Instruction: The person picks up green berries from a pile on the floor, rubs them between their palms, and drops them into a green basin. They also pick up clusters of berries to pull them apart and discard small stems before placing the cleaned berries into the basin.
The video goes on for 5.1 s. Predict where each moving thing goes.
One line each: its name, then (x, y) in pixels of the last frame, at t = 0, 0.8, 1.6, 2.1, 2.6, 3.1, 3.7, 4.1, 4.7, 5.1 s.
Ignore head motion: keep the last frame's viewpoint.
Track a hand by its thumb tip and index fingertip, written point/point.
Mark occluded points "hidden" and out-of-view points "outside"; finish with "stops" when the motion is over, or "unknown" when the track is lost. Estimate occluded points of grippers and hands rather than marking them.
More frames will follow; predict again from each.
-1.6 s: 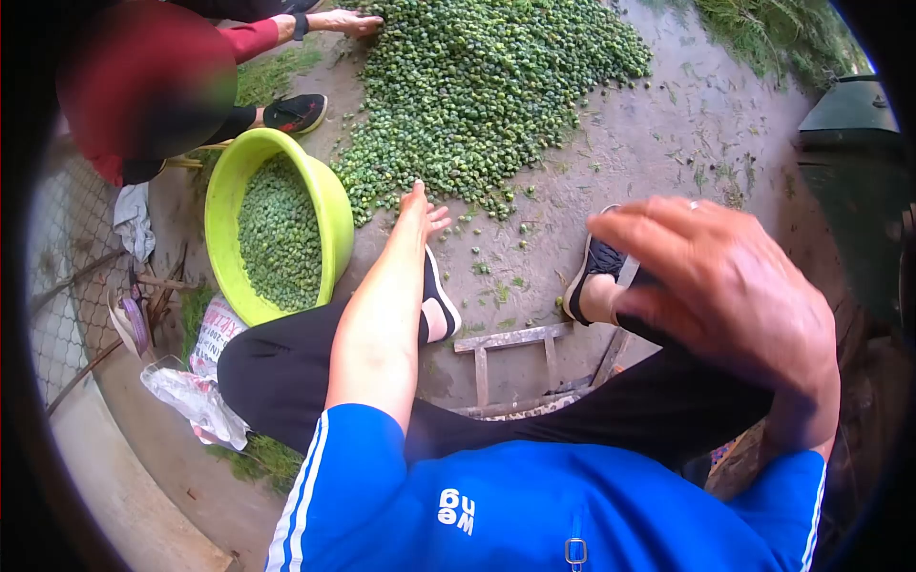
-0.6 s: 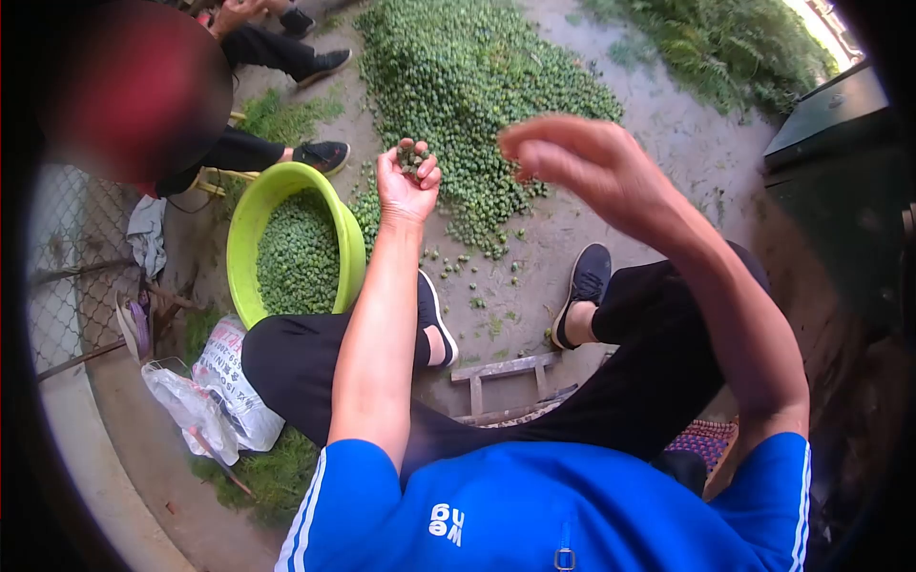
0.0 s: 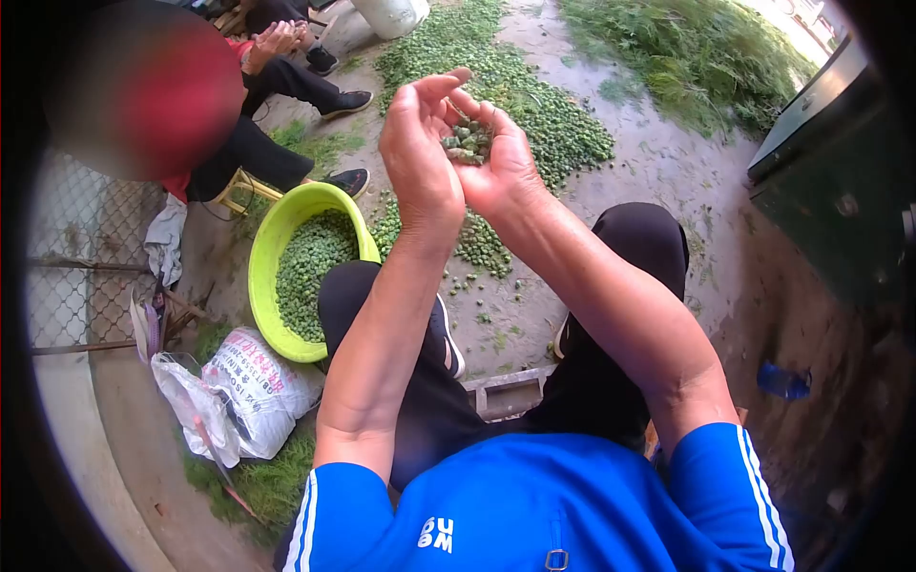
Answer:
left hand: (405, 90)/(449, 78) (460, 148)/(463, 125) (510, 111)/(510, 96) (468, 154)/(461, 119) (423, 145)/(417, 130) (420, 144)/(420, 126) (437, 153)/(436, 119) (425, 150)/(419, 123) (428, 148)/(426, 135) (390, 137)/(402, 120)
right hand: (482, 100)/(451, 90) (480, 106)/(413, 109) (502, 78)/(448, 62) (498, 87)/(437, 83) (488, 96)/(434, 90) (489, 95)/(432, 91) (478, 105)/(422, 103) (477, 106)/(424, 104) (487, 98)/(430, 93) (486, 99)/(428, 97)

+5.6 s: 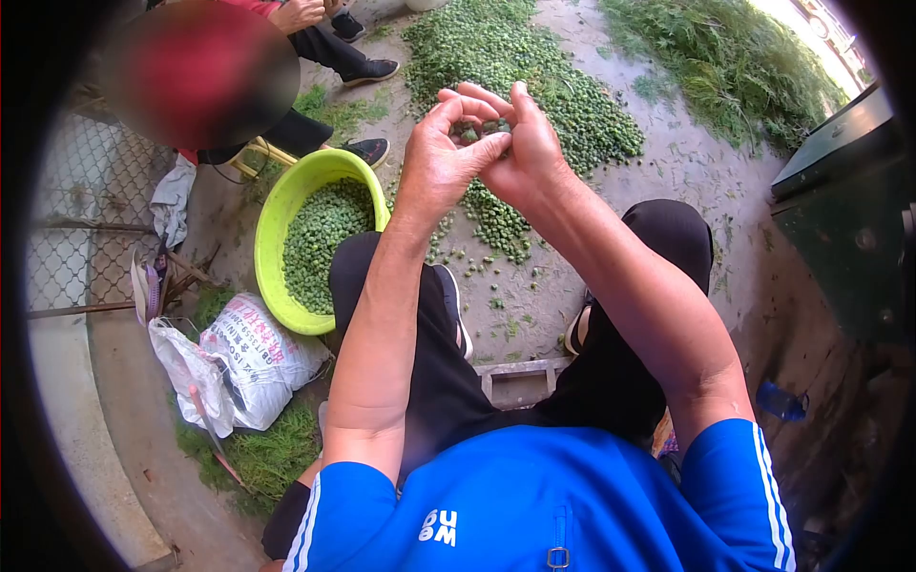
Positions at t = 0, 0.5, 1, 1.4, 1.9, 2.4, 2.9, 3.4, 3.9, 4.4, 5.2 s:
handful of green berries: (479, 133) (471, 131) (474, 137) (477, 143) (467, 134) (297, 172) hidden hidden hidden hidden hidden
left hand: (507, 139)/(497, 115) (496, 137)/(492, 117) (474, 119)/(485, 105) (510, 147)/(510, 123) (501, 141)/(498, 124) (288, 164)/(296, 148) (246, 252)/(260, 260) (232, 215)/(244, 201) (433, 124)/(441, 123) (484, 191)/(455, 180) (485, 195)/(484, 195)
right hand: (519, 87)/(459, 88) (514, 91)/(455, 93) (524, 81)/(462, 73) (531, 78)/(462, 77) (534, 70)/(462, 71) (544, 68)/(475, 64) (598, 75)/(544, 71) (791, 131)/(785, 121) (602, 140)/(597, 131) (621, 232)/(606, 190) (611, 240)/(594, 199)

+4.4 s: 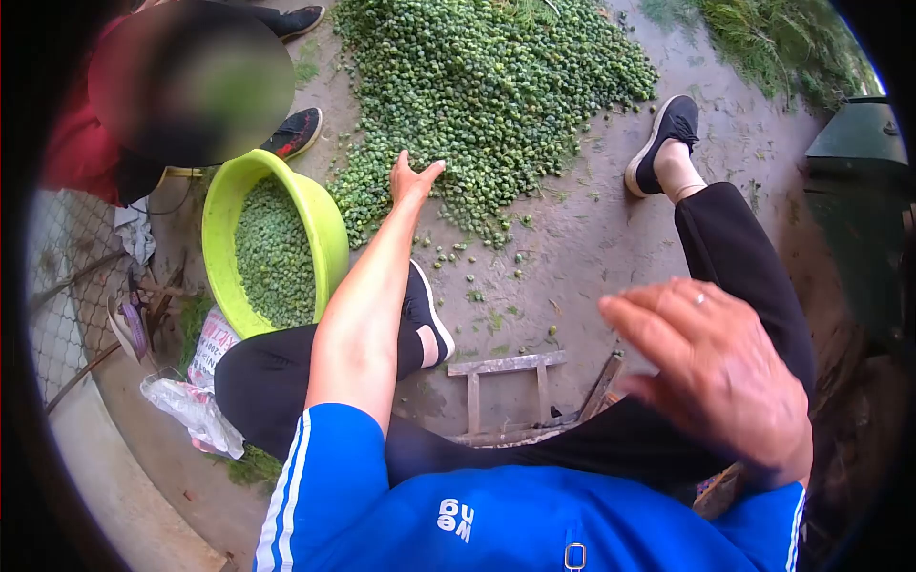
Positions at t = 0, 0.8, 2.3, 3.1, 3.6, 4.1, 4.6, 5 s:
handful of green berries: hidden (444, 196) (428, 197) (420, 243) (403, 256) (435, 220) (418, 242) (408, 242)
left hand: (443, 164)/(406, 150) (443, 173)/(443, 171) (285, 229)/(282, 166) (356, 182)/(357, 156) (302, 198)/(328, 142) (313, 445)/(351, 395) (145, 234)/(169, 197) (322, 267)/(323, 218)
right hand: (632, 388)/(622, 309) (613, 401)/(596, 330) (497, 102)/(376, 78) (451, 146)/(358, 153) (386, 145)/(353, 176) (436, 89)/(379, 127) (419, 123)/(312, 187) (399, 134)/(326, 193)

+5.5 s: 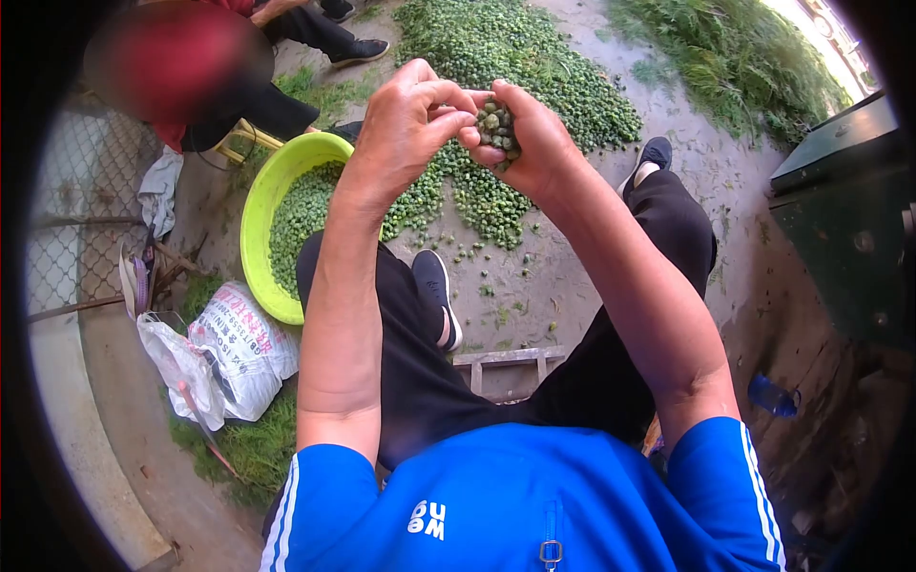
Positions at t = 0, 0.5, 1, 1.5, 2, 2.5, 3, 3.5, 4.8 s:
handful of green berries: (497, 129) (494, 123) (492, 130) (500, 127) (523, 107) (523, 101) (524, 100) (522, 99) (526, 87)
left hand: (472, 118)/(469, 113) (445, 74)/(461, 77) (451, 85)/(462, 94) (439, 85)/(443, 78) (456, 85)/(472, 87) (517, 124)/(507, 100) (518, 128)/(513, 99) (499, 111)/(500, 103) (380, 102)/(387, 78)
right hand: (499, 84)/(463, 101) (489, 82)/(450, 85) (484, 80)/(441, 93) (482, 72)/(461, 85) (550, 76)/(512, 56) (552, 69)/(515, 49) (551, 64)/(514, 46) (549, 68)/(516, 53) (566, 58)/(517, 31)

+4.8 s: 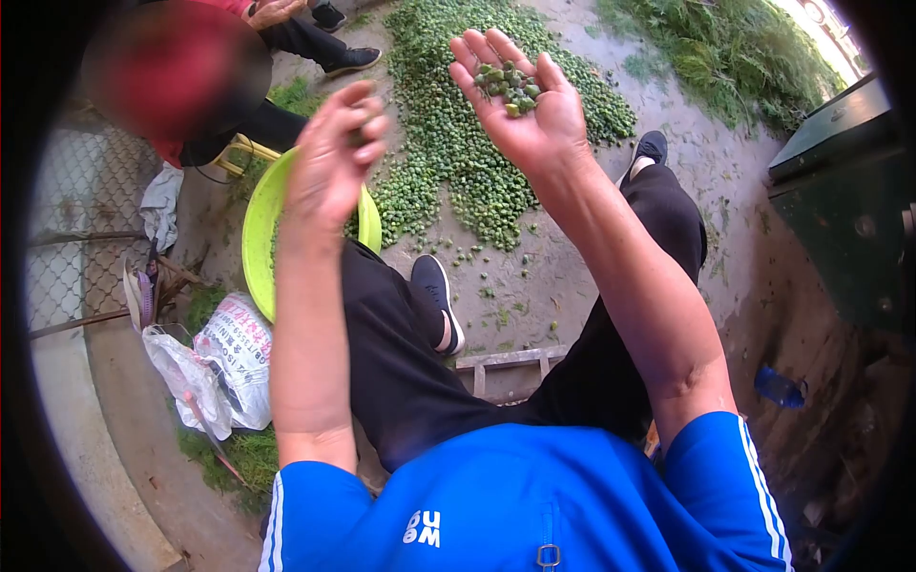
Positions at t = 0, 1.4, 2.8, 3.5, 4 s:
handful of green berries: (508, 87) (497, 106) (507, 96) (502, 95) (496, 106)
left hand: (362, 111)/(370, 87) (489, 135)/(485, 113) (443, 106)/(453, 90) (484, 135)/(484, 136) (486, 133)/(476, 117)
right hand: (547, 56)/(496, 32) (522, 69)/(460, 57) (542, 65)/(490, 42) (540, 62)/(482, 42) (527, 64)/(465, 54)

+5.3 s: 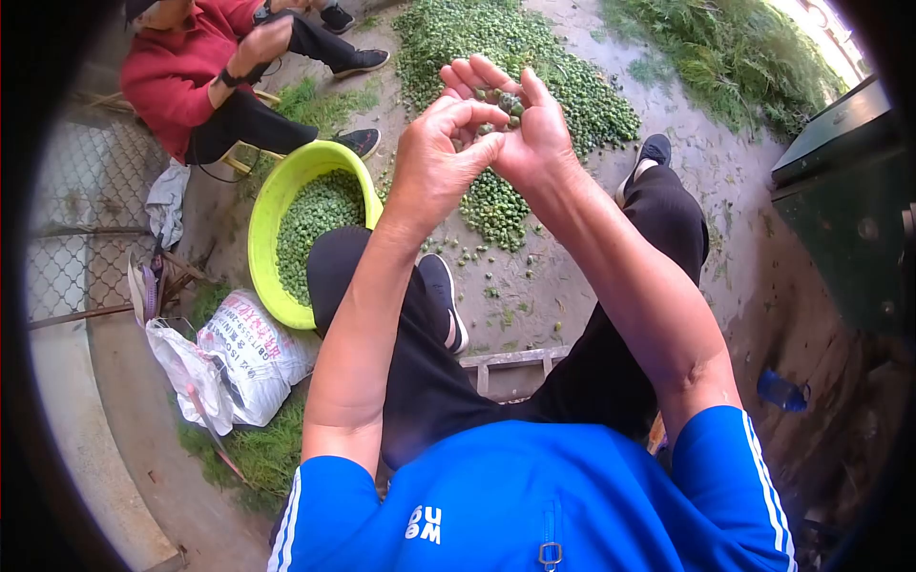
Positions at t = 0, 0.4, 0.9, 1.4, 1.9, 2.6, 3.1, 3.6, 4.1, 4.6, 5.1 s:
handful of green berries: (502, 109) (498, 106) (482, 110) (497, 110) (488, 115) (483, 125) (477, 136) (479, 136) (496, 121) stops
left hand: (498, 139)/(504, 120) (430, 109)/(444, 97) (327, 131)/(336, 116) (440, 107)/(433, 94) (419, 101)/(427, 93) (453, 96)/(457, 84) (431, 100)/(442, 92) (426, 94)/(437, 91) (396, 85)/(414, 80) (463, 124)/(466, 110) (467, 126)/(468, 112)
right hand: (530, 73)/(475, 60) (529, 70)/(473, 57) (516, 65)/(442, 61) (530, 65)/(456, 60) (516, 69)/(446, 70) (492, 74)/(442, 83) (460, 94)/(446, 102) (457, 93)/(449, 99) (516, 76)/(463, 81) (529, 69)/(454, 72) (526, 70)/(453, 75)

